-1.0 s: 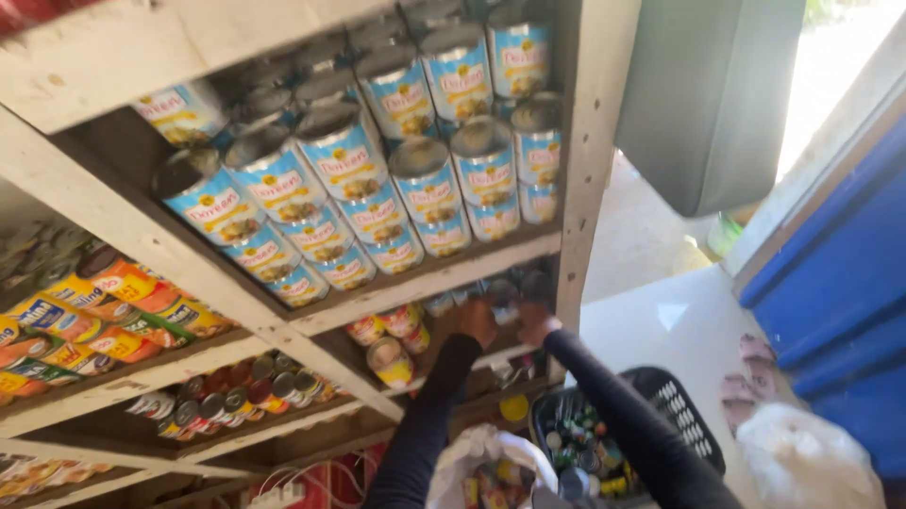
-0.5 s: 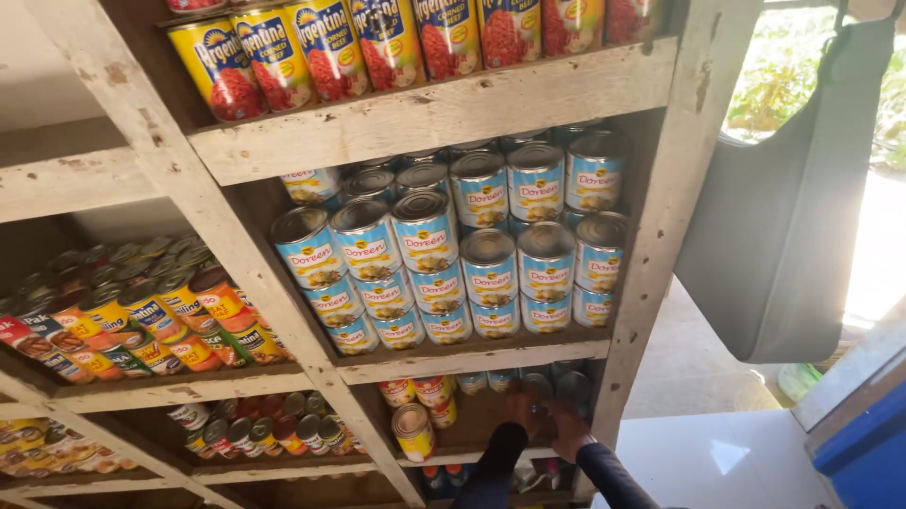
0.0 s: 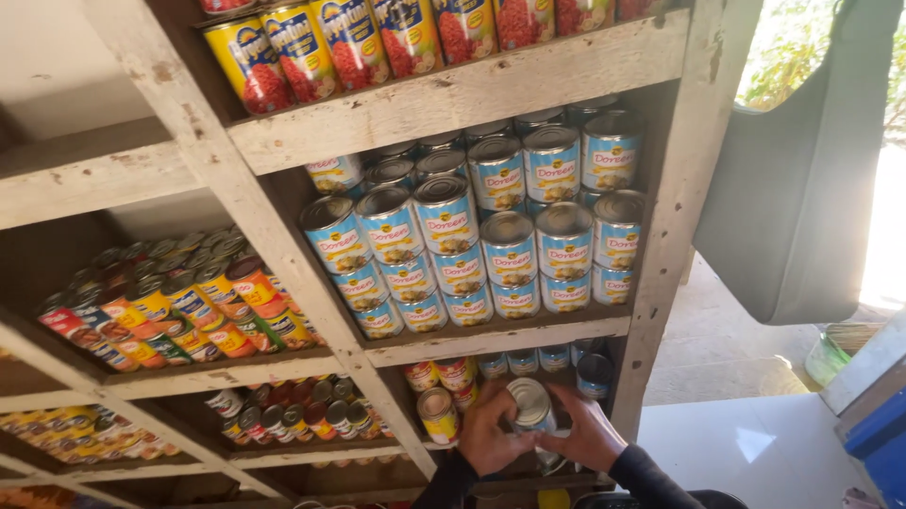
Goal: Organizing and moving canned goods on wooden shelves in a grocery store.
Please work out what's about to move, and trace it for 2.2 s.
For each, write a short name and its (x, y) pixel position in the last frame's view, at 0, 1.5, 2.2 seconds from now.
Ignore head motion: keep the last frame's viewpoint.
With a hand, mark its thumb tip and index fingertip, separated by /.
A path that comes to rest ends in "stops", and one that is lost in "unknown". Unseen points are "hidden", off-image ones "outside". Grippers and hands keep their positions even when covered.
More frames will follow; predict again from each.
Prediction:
blue and white Doreen milk can: (531, 406) (386, 159) (380, 160)
left hand: (533, 435)/(508, 419) (344, 194)/(362, 150) (354, 193)/(364, 152)
right hand: (537, 439)/(546, 380) (391, 164)/(393, 120) (390, 156)/(392, 140)

